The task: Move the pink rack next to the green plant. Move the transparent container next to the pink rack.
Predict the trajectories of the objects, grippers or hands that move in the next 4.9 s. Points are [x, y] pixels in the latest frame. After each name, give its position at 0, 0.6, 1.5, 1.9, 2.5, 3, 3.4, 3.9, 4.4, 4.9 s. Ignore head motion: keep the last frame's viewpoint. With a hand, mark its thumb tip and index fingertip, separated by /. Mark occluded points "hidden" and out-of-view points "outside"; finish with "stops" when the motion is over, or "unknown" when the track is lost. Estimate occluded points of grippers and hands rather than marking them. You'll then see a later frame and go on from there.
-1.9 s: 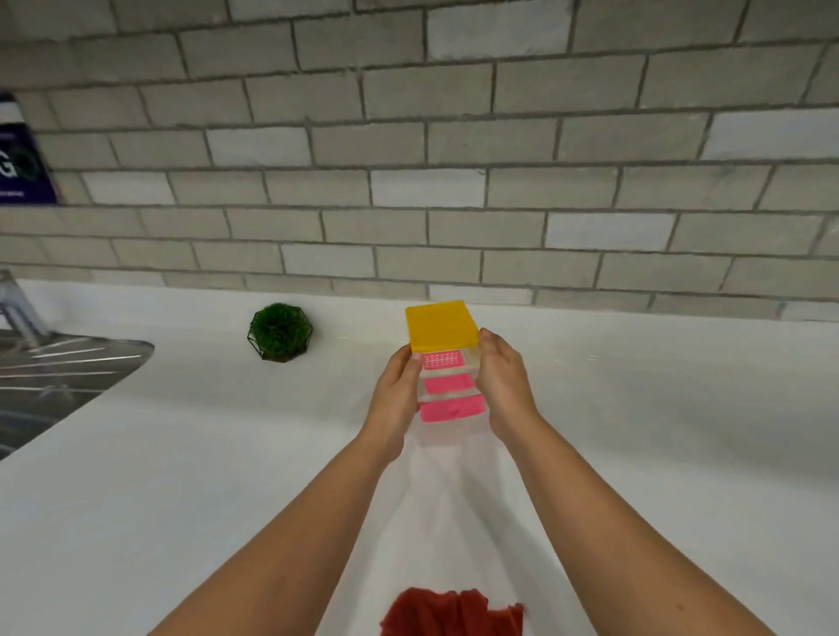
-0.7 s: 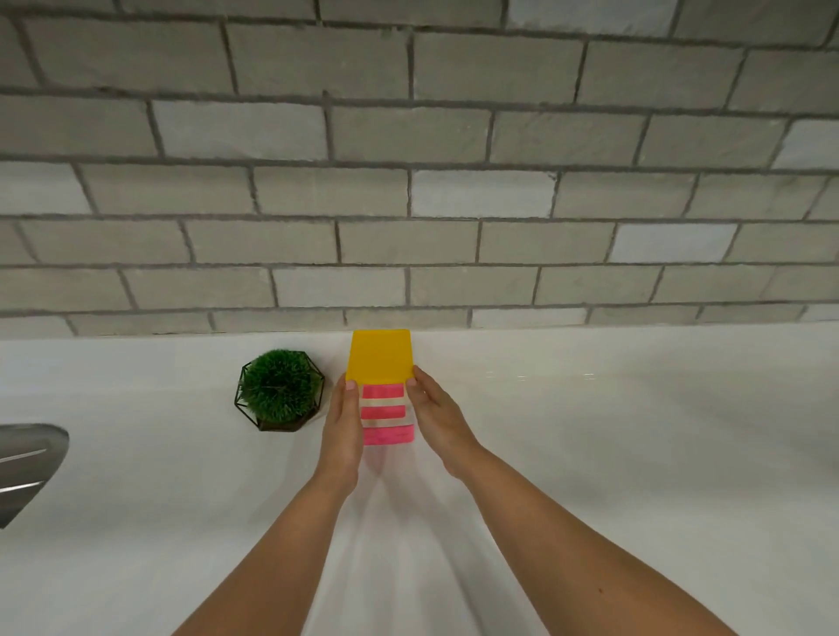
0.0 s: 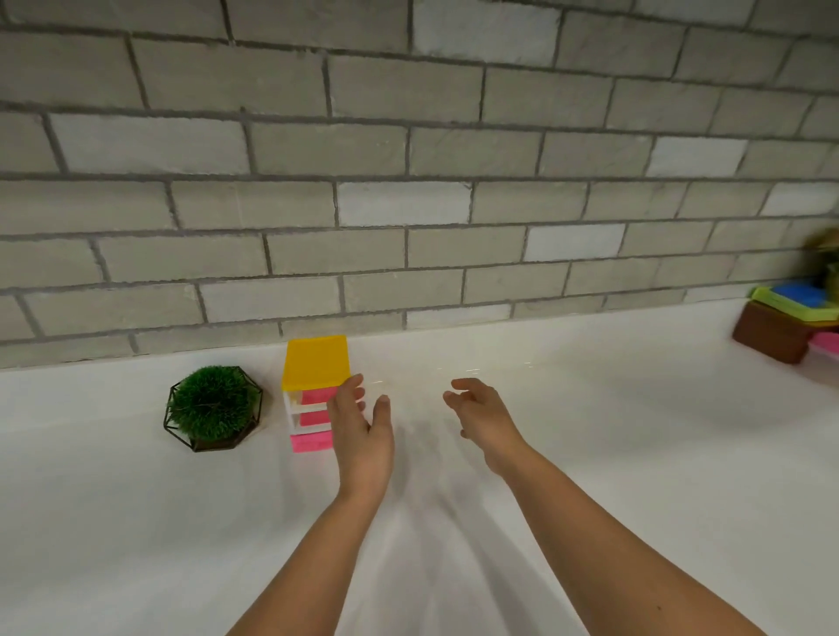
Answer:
transparent three-cup container with pink lid: [825, 358] [825, 358] [825, 358] [825, 358] outside [829, 392] [734, 381] [621, 400] [497, 412] [447, 388]
left hand: [381, 397]/[363, 373] [621, 426]/[613, 402] outside outside outside outside [775, 367]/[777, 376] [648, 394]/[659, 401] [510, 416]/[524, 419] [444, 391]/[454, 389]
right hand: [446, 392]/[447, 384] [666, 439]/[654, 431] outside outside outside outside outside [763, 387]/[774, 390] [607, 398]/[595, 384] [528, 369]/[529, 354]

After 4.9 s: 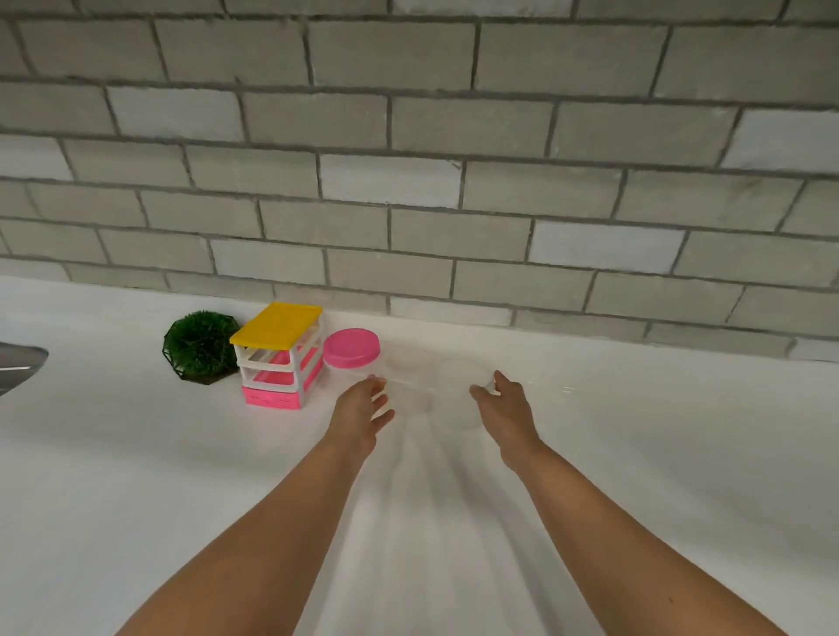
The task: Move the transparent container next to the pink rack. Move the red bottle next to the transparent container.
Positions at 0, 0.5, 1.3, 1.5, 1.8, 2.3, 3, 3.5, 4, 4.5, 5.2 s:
transparent three-cup container with pink lid: [406, 382] [397, 368] stops
red squeeze bottle: outside outside outside outside outside outside outside outside outside outside [772, 466]
left hand: [378, 381]/[387, 381] [373, 364]/[380, 366] [408, 373]/[409, 377] [453, 379]/[457, 384] [547, 394]/[555, 400] outside outside outside outside outside [789, 437]/[762, 404]
right hand: [476, 381]/[496, 366] [455, 365]/[477, 352] [485, 378]/[497, 362] [521, 399]/[518, 388] [652, 438]/[636, 433] outside unknown

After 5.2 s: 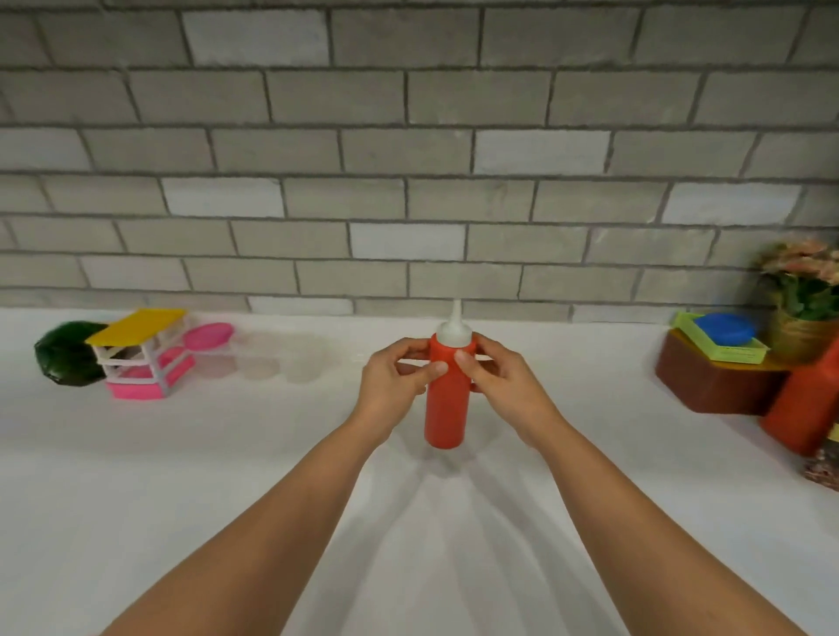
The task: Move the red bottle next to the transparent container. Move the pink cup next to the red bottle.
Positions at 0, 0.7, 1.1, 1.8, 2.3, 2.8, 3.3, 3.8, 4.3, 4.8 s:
red squeeze bottle: [448, 387] [351, 336] [343, 335] stops
left hand: [446, 363]/[438, 343] [339, 320]/[336, 302] [332, 317]/[329, 302] [331, 315]/[323, 303] [378, 310]/[378, 303] [501, 329]/[507, 331] [761, 400]/[774, 406] outside outside outside
right hand: [455, 348]/[450, 332] [344, 314]/[352, 297] [337, 313]/[342, 299] [346, 314]/[354, 296] [401, 310]/[412, 293] [543, 330]/[532, 335] outside outside outside outside

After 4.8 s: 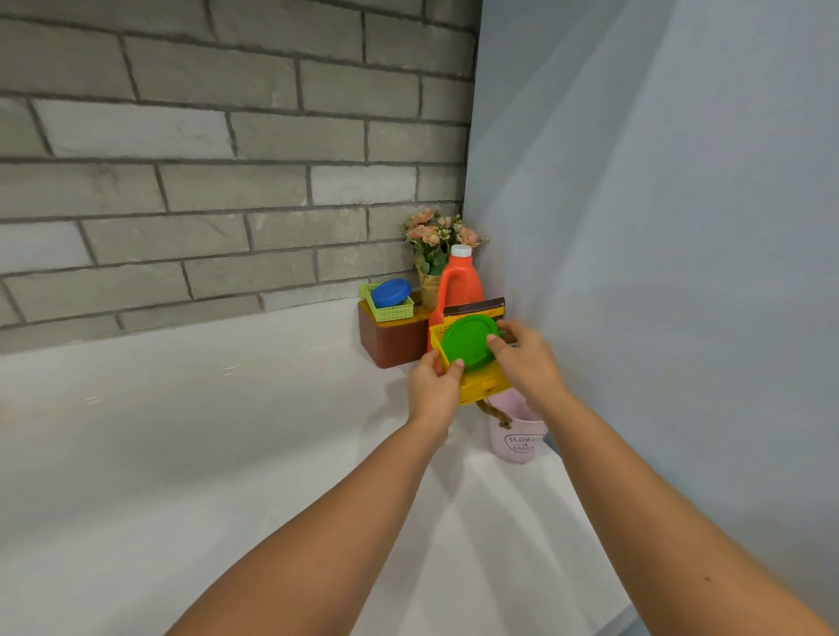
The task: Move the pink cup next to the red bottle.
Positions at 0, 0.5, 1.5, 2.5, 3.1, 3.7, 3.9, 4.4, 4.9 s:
yellow plastic drawer: [473, 370] [256, 410] outside outside outside outside outside outside outside
round green lid: [471, 341] [260, 374] outside outside outside stops
left hand: [459, 358]/[447, 348] [223, 394]/[221, 381] outside outside outside outside outside outside outside
right hand: [490, 333]/[490, 322] [258, 386]/[292, 340] outside outside outside outside outside outside outside

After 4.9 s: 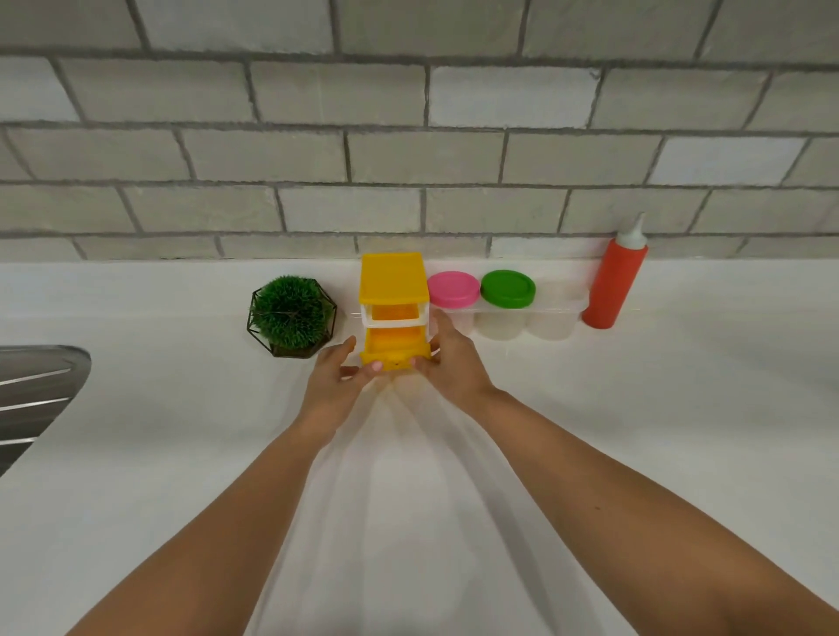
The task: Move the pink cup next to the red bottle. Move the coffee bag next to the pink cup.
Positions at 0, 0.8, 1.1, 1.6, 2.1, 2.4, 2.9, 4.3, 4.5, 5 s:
yellow plastic drawer: [395, 341] [392, 331] [385, 325] stops
left hand: [378, 357]/[355, 336] [355, 331]/[347, 323] [390, 345]/[393, 342] [625, 372]/[632, 379] outside outside outside outside outside outside
right hand: [410, 354]/[423, 302] [413, 332]/[427, 318] [460, 342]/[468, 360] [693, 412]/[693, 427] outside outside outside outside outside outside

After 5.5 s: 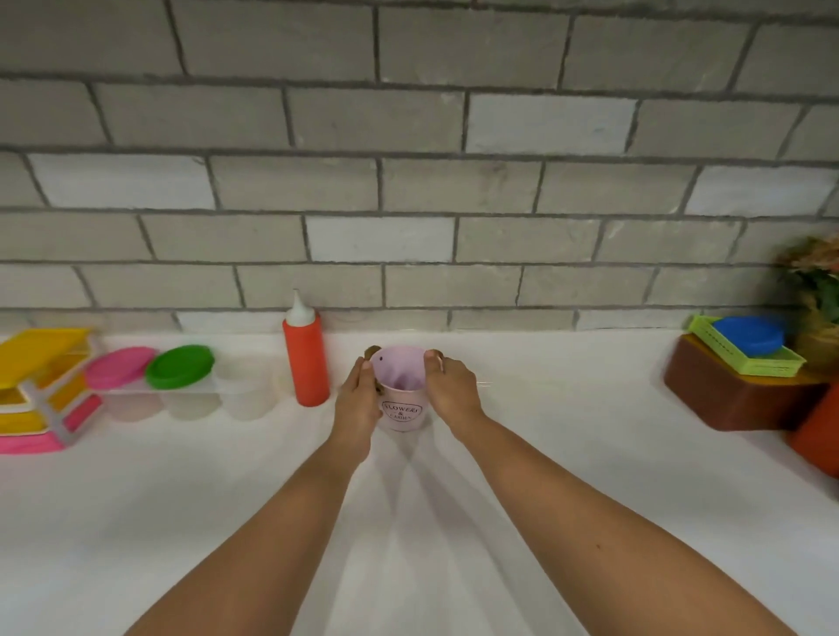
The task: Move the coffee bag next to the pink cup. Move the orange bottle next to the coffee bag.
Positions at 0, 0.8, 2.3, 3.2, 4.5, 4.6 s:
pink cup with rope handles: [401, 388] [428, 384] stops
dark coffee granules bag: outside outside outside outside [567, 374] [554, 363]
left hand: [369, 361]/[383, 348] [393, 354]/[408, 348] [581, 372]/[575, 366] outside [542, 352]/[514, 341] [533, 357]/[508, 348]
right hand: [434, 348]/[427, 364] [459, 344]/[452, 360] [683, 361]/[682, 352] outside [616, 346]/[608, 357] [599, 342]/[587, 352]

